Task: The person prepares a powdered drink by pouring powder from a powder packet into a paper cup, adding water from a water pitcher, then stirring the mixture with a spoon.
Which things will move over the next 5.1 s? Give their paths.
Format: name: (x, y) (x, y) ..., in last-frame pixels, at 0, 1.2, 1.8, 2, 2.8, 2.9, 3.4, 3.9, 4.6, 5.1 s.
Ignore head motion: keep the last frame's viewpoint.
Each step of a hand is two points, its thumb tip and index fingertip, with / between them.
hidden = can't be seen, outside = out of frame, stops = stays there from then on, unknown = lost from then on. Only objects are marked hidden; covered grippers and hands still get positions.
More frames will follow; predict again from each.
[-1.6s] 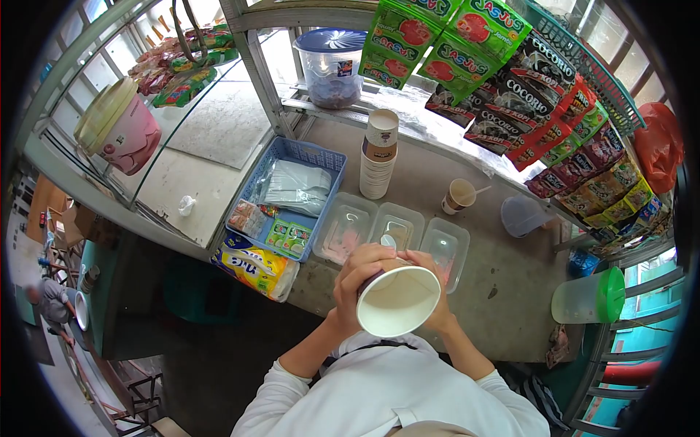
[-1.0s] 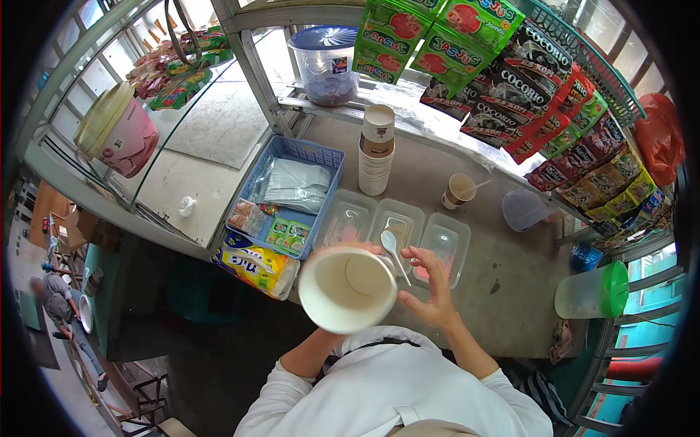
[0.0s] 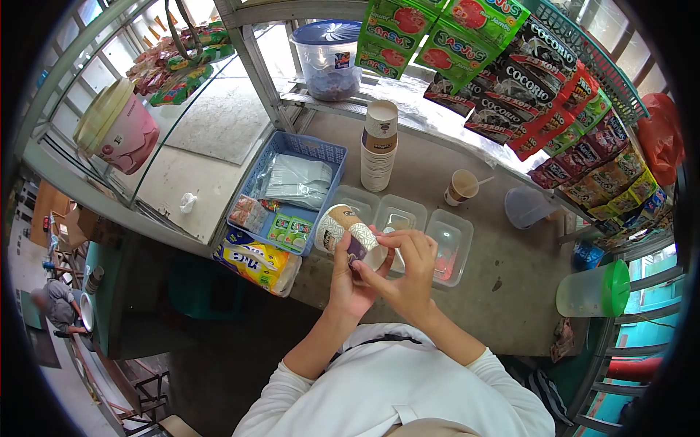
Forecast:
printed paper cup: (351, 238) (402, 260) (435, 223) (428, 210) (415, 167) stops
printed paper cup: (382, 119) (382, 119) (382, 119) (382, 119) (382, 119) (382, 119) (382, 117) (385, 132) (445, 313) (488, 320)
left hand: (343, 234)/(365, 227) (397, 282)/(369, 237) (323, 320)/(321, 319) (314, 331)/(310, 332) (322, 319)/(315, 315) (326, 324)/(319, 314) (382, 187)/(366, 158) (372, 190)/(380, 176) (453, 332)/(460, 285) (502, 348)/(497, 310)
right hand: (360, 265)/(382, 243) (394, 280)/(417, 224) (424, 231)/(450, 192) (417, 221)/(436, 182) (409, 174)/(424, 144) (407, 174)/(426, 141) (370, 126)/(411, 78) (371, 154)/(410, 93) (459, 339)/(486, 295) (540, 350)/(532, 316)

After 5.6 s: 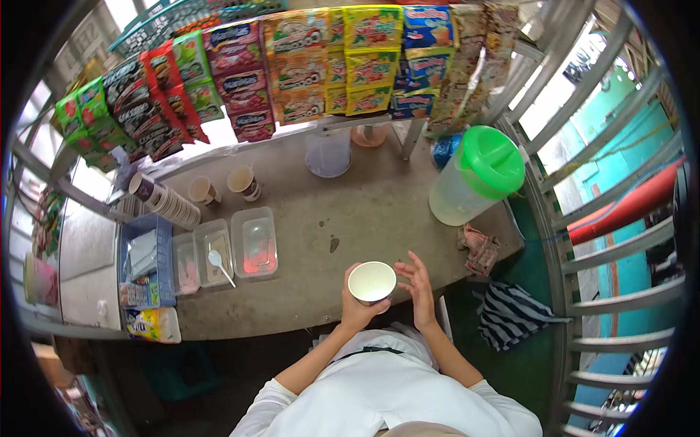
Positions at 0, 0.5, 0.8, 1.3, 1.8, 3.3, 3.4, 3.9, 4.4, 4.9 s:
printed paper cup: (372, 284) (271, 305) (222, 328) (184, 318) (179, 307) (193, 301) (208, 302) (228, 296) (226, 297) (221, 298)
white plastic spoon: (221, 267) (221, 267) (221, 267) (214, 255) (225, 246) (225, 263) (227, 263) (237, 261) (223, 259) (217, 258)
left hand: (391, 300)/(362, 265) (265, 306)/(252, 297) (211, 331)/(204, 326) (182, 315)/(164, 314) (178, 304)/(160, 304) (194, 305)/(178, 290) (209, 313)/(191, 288) (229, 310)/(213, 281) (227, 311)/(211, 282) unknown
right hand: (416, 275)/(409, 254) (295, 297)/(287, 270) (236, 310)/(228, 278) (207, 272)/(209, 253) (222, 247)/(219, 246) (223, 269)/(223, 268) (227, 268)/(225, 268) (242, 261)/(238, 263) (222, 268)/(221, 264) (216, 271)/(214, 266)

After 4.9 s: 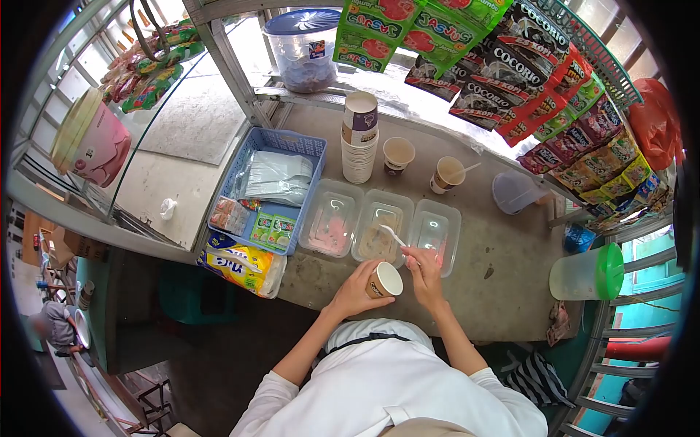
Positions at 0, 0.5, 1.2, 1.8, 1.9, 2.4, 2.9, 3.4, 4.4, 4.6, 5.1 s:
printed paper cup: (380, 281) (376, 281) (309, 269) (307, 269) (307, 268) (314, 264) (309, 271) stops
white plastic spoon: (395, 237) (393, 234) (354, 222) (347, 239) (346, 239) (337, 240) (347, 235) (336, 240) (338, 236) (341, 242) (335, 238)
right hand: (411, 258)/(404, 250) (411, 259)/(404, 249) (375, 230)/(367, 224) (378, 235)/(364, 236) (379, 234)/(364, 236) (377, 238)/(360, 238) (373, 236)/(361, 237) (363, 238)/(351, 240) stops

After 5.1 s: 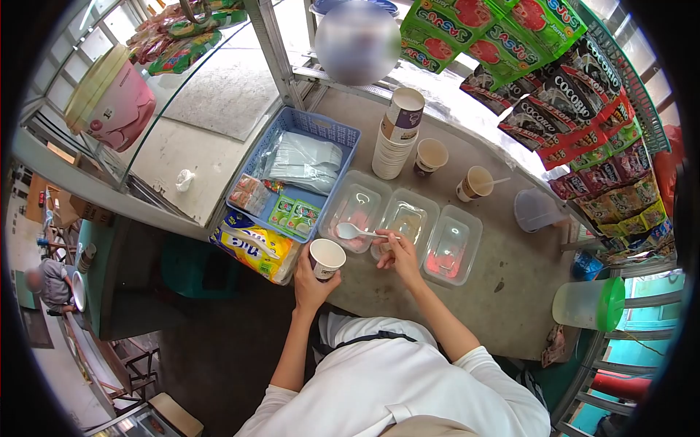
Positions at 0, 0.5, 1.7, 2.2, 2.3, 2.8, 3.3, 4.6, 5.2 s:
printed paper cup: (326, 259) (326, 258) (335, 263) (359, 276) (381, 285) (473, 315) (519, 328) (528, 289) (554, 292)
white plastic spoon: (359, 233) (362, 233) (356, 259) (396, 288) (411, 294) (508, 322) (545, 329) (536, 279) (562, 279)
left hand: (339, 271)/(309, 243) (340, 270)/(308, 242) (344, 274)/(319, 247) (378, 285)/(350, 258) (395, 288)/(375, 262) (480, 331)/(478, 295) (518, 337)/(527, 311) (530, 305)/(525, 272) (554, 308)/(555, 274)
right hand: (392, 233)/(377, 232) (397, 236)/(381, 235) (395, 267)/(378, 263) (429, 320)/(417, 306) (438, 327)/(429, 313) (517, 341)/(515, 335) (548, 335)/(548, 328) (619, 318)/(617, 301) (622, 304)/(616, 283)

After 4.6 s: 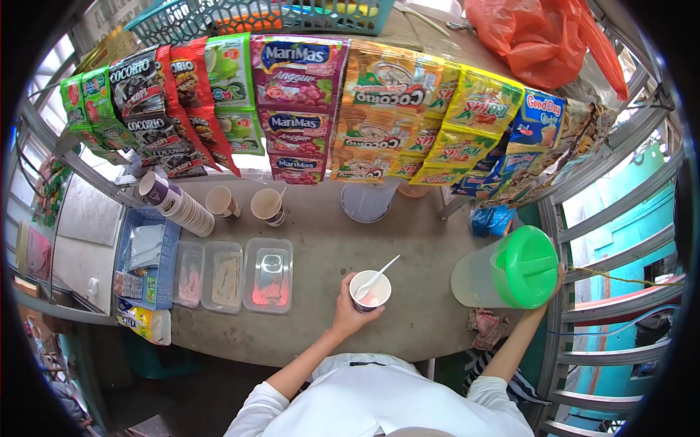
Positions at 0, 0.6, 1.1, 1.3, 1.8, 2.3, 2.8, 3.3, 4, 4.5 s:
printed paper cup: (370, 292) (404, 285) (402, 286) (404, 284) (429, 275) (399, 288) (370, 314) (362, 319) stops
white plastic spoon: (377, 276) (412, 265) (411, 266) (415, 264) (440, 258) (411, 274) (384, 302) (370, 326) (375, 323) (375, 321)
water pitcher with green lid: (506, 270) (489, 272) (475, 274) (478, 274) (501, 270) stops
left hand: (382, 308)/(357, 274) (416, 303)/(393, 264) (415, 303)/(393, 265) (416, 303)/(395, 262) (438, 293)/(419, 251) (407, 305)/(393, 268) (378, 330)/(366, 295) (366, 335)/(354, 301) (369, 336)/(359, 304) (369, 336)/(359, 305)
right hand: (559, 264)/(547, 243) (537, 258)/(519, 231) (521, 257)/(503, 229) (525, 256)/(505, 228) (551, 255)/(533, 230) (556, 260)/(540, 244) (398, 315)/(405, 293) (375, 326)/(375, 322) (378, 320)/(380, 318) (379, 320)/(381, 319)

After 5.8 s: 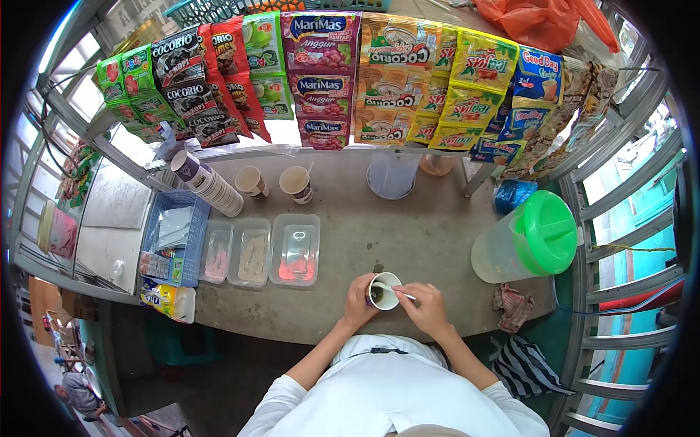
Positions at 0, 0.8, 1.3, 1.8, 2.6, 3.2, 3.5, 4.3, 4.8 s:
printed paper cup: (384, 292) (384, 291) (381, 288) (375, 289) (347, 297) (348, 299) (351, 300) (370, 289) (365, 291)
white plastic spoon: (393, 291) (393, 293) (396, 288) (391, 289) (363, 295) (363, 297) (366, 299) (385, 284) (370, 289)
pink checked cleaning rag: (512, 307) (512, 307) (512, 307) (501, 306) (451, 255) (417, 271) (481, 311) (499, 297) (499, 297)
left hand: (388, 300)/(372, 276) (388, 300)/(372, 275) (387, 300)/(368, 273) (381, 300)/(358, 273) (358, 309)/(330, 284) (357, 309)/(330, 286) (361, 311)/(335, 286) (378, 293)/(357, 273) (378, 294)/(350, 277)
right hand: (397, 296)/(395, 292) (399, 297)/(397, 292) (399, 305)/(403, 279) (492, 304)/(505, 293) (446, 250)/(451, 239) (410, 266)/(413, 255) (473, 307)/(476, 295) (395, 297)/(396, 294) (380, 313)/(377, 303)

